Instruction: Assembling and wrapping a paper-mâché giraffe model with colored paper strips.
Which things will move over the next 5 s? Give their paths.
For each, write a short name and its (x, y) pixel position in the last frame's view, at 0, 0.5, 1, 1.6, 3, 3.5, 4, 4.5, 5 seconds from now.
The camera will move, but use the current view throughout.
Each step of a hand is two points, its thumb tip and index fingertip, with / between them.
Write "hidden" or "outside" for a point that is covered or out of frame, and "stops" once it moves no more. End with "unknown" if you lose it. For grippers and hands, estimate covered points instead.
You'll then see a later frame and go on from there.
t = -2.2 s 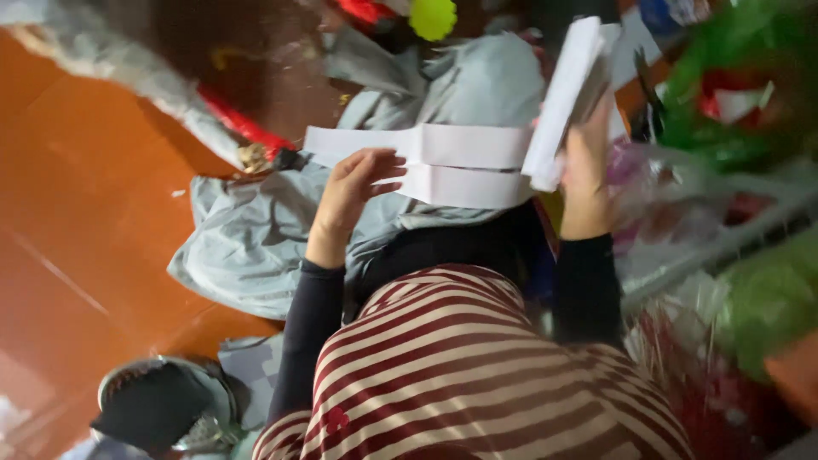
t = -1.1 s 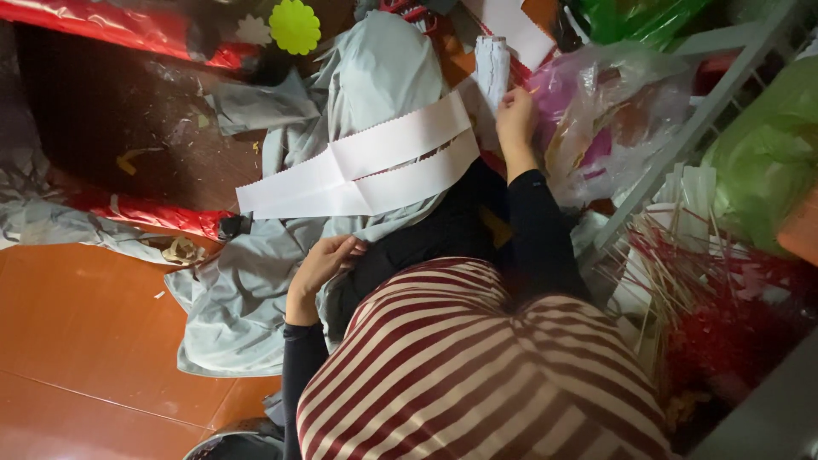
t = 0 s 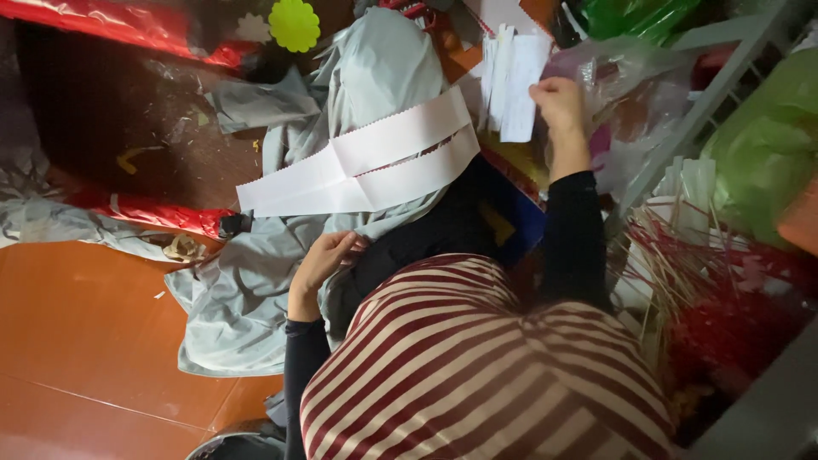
white paper sheet: (521, 87) (556, 57) (523, 19) (280, 96) (304, 102) (304, 121) (295, 126) (279, 181) (301, 90)
left hand: (354, 234)/(367, 245) (352, 230)/(367, 240) (361, 218)/(372, 230) (323, 161)/(316, 129) (325, 195)/(332, 194) (271, 212)/(221, 191) (275, 205)/(265, 209) (289, 174)/(289, 181) (287, 191)/(276, 185)
right hand: (529, 89)/(531, 90) (584, 58)/(578, 46) (571, 26)/(553, 23) (323, 165)/(315, 152) (357, 50)/(338, 22) (345, 85)/(315, 42) (331, 62)/(334, 61) (296, 177)/(262, 131) (348, 43)/(309, 33)

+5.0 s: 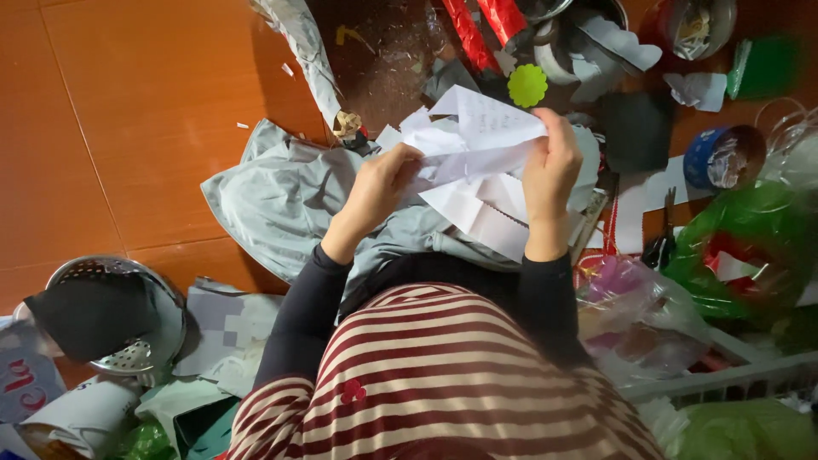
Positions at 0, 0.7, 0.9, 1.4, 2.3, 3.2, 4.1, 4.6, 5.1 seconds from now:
giraffe model: (294, 28) (294, 28) (294, 28) (294, 28) (294, 28) (294, 28) (294, 28) outside outside
white paper sheet: (492, 128) (816, 168) (718, 107) (433, 110) (392, 135) (384, 181) (358, 135) stops
white paper sheet: (432, 153) (630, 211) (586, 288) stops
left hand: (415, 168)/(415, 157) (547, 190)/(560, 195) (552, 233)/(564, 174) (419, 186)/(425, 166) (394, 171)/(405, 150) (334, 126)/(329, 115) (324, 40)/(285, 33) (317, 37)/(307, 36) (318, 72)/(293, 50)
right hand: (548, 139)/(541, 112) outside (734, 175)/(759, 169) (474, 136)/(466, 111) (397, 183)/(392, 165) (419, 143)/(409, 133) (333, 112)/(337, 70) (335, 96)/(336, 58) (345, 79)/(334, 66)

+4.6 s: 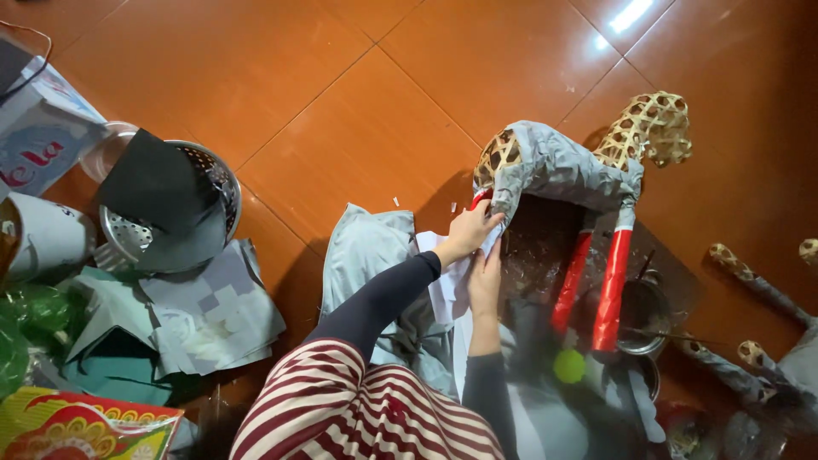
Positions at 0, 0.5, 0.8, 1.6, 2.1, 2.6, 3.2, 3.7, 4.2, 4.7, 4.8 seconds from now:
giraffe model: (562, 172) (558, 164) (560, 167) (511, 205) (506, 210) (503, 219) (502, 219) (502, 209) (509, 212) (507, 207) (506, 204)
white paper sheet: (454, 275) (463, 280) (496, 246) (473, 281) (474, 283) (477, 265) (479, 261) (483, 247) (488, 246) (489, 234) (488, 232)
left hand: (502, 215)/(491, 206) (492, 232)/(490, 210) (494, 262)/(483, 237) (490, 264)/(489, 253) (486, 263)/(481, 261) (481, 257)/(482, 262) (488, 265)/(485, 259) (489, 262)/(486, 251) (484, 266)/(487, 250) (492, 263)/(493, 254) (491, 268)/(491, 261)
right hand: (480, 247)/(496, 231) (493, 245)/(489, 231) (514, 249)/(484, 243) (497, 299)/(494, 289) (492, 296)/(493, 289) (476, 294)/(477, 275) (465, 304)/(469, 287) (475, 286)/(480, 272) (492, 258)/(494, 258) (475, 237)/(499, 236) (471, 237)/(500, 225)

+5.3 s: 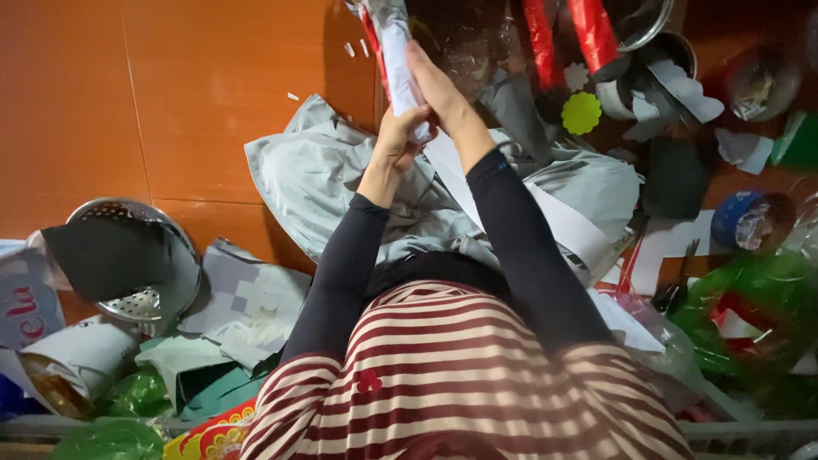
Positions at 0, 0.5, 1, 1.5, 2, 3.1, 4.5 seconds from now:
black paper piece: (514, 109) (514, 109) (471, 107) (431, 157) (411, 149) (408, 117) (445, 116)
left hand: (427, 111)/(425, 96) (408, 95)/(415, 88) (405, 94)/(407, 97) (369, 141)/(383, 137) (380, 144)/(407, 149) (404, 118)/(409, 110) (430, 97)/(427, 80)
right hand: (390, 70)/(392, 49) (429, 78)/(446, 37) (466, 141)/(464, 132) (418, 175)/(411, 166) (455, 147)/(476, 115) (417, 103)/(425, 99) (423, 132)/(422, 109)

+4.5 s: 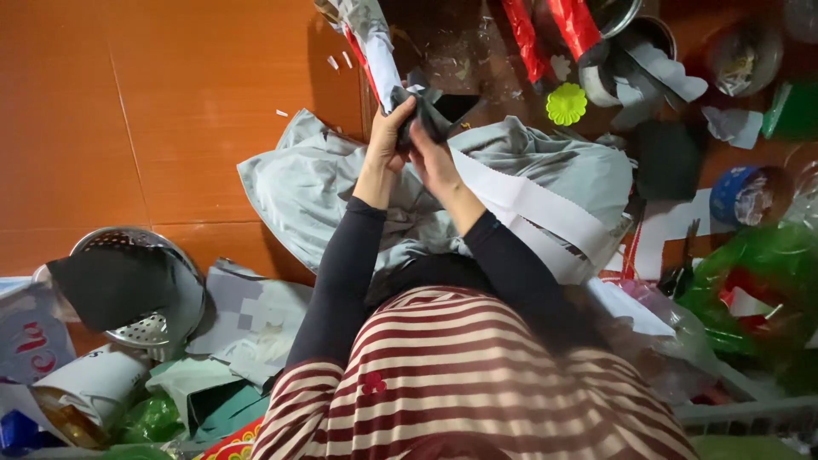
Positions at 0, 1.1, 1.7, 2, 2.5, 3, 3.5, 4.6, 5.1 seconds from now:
giraffe model: (367, 26) (367, 28) (364, 40) (362, 37) (362, 44) (362, 54) (349, 32) outside outside
white paper sheet: (383, 70) (378, 58) (372, 65) (370, 63) (370, 70) (366, 68) (363, 73) (349, 70) (365, 57)
black paper piece: (428, 115) (405, 129) (393, 114) (392, 115) (390, 118) (388, 119) (384, 127) (370, 124) (385, 113)
red and white paper strip: (524, 198) (524, 198) (524, 198) (524, 198) (524, 198) (524, 198) (525, 201) (592, 75) (448, 173)
left hand: (411, 98)/(407, 82) (378, 95)/(410, 87) (400, 93)/(402, 95) (400, 97)/(396, 95) (397, 100)/(392, 93) (392, 100)/(395, 97) (389, 112)/(392, 111) (373, 107)/(377, 112) (361, 83)/(388, 98)
right hand: (407, 133)/(405, 111) (365, 77)/(382, 21) (405, 63)/(409, 42) (460, 66)/(445, 51) (417, 46)/(407, 20) (422, 88)/(428, 72) (452, 153)/(454, 144) (569, 8)/outside (410, 89)/(402, 65)

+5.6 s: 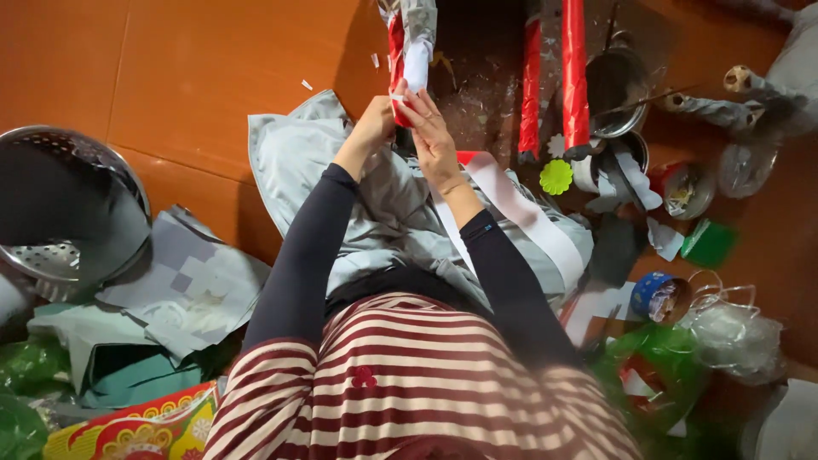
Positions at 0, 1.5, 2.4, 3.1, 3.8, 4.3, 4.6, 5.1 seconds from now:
giraffe model: (417, 23) (416, 31) (421, 39) (424, 41) (433, 41) outside outside outside
white paper sheet: (417, 66) (413, 74) (416, 70) (420, 72) (432, 87) (422, 83) (434, 72) hidden
black paper piece: (405, 138) (411, 142) (421, 143) (418, 153) (429, 159) (420, 156) hidden hidden
red and white paper strip: (498, 185) (526, 151) (530, 142) (506, 141) (435, 112) (453, 105) (553, 74) (677, 70)
left hand: (409, 97)/(414, 109) (389, 120)/(384, 108) (430, 123)/(425, 108) (407, 107)/(431, 112) (364, 125)/(336, 96) (369, 109)/(386, 110) (376, 46)/(362, 21) (495, 103)/(504, 82)
right hand: (416, 124)/(403, 100) (449, 112)/(444, 121) (453, 115)/(450, 117) (418, 92)/(451, 76) (418, 120)/(416, 107) (412, 115)/(412, 104) (422, 114)/(451, 79) (444, 101)/(451, 91)

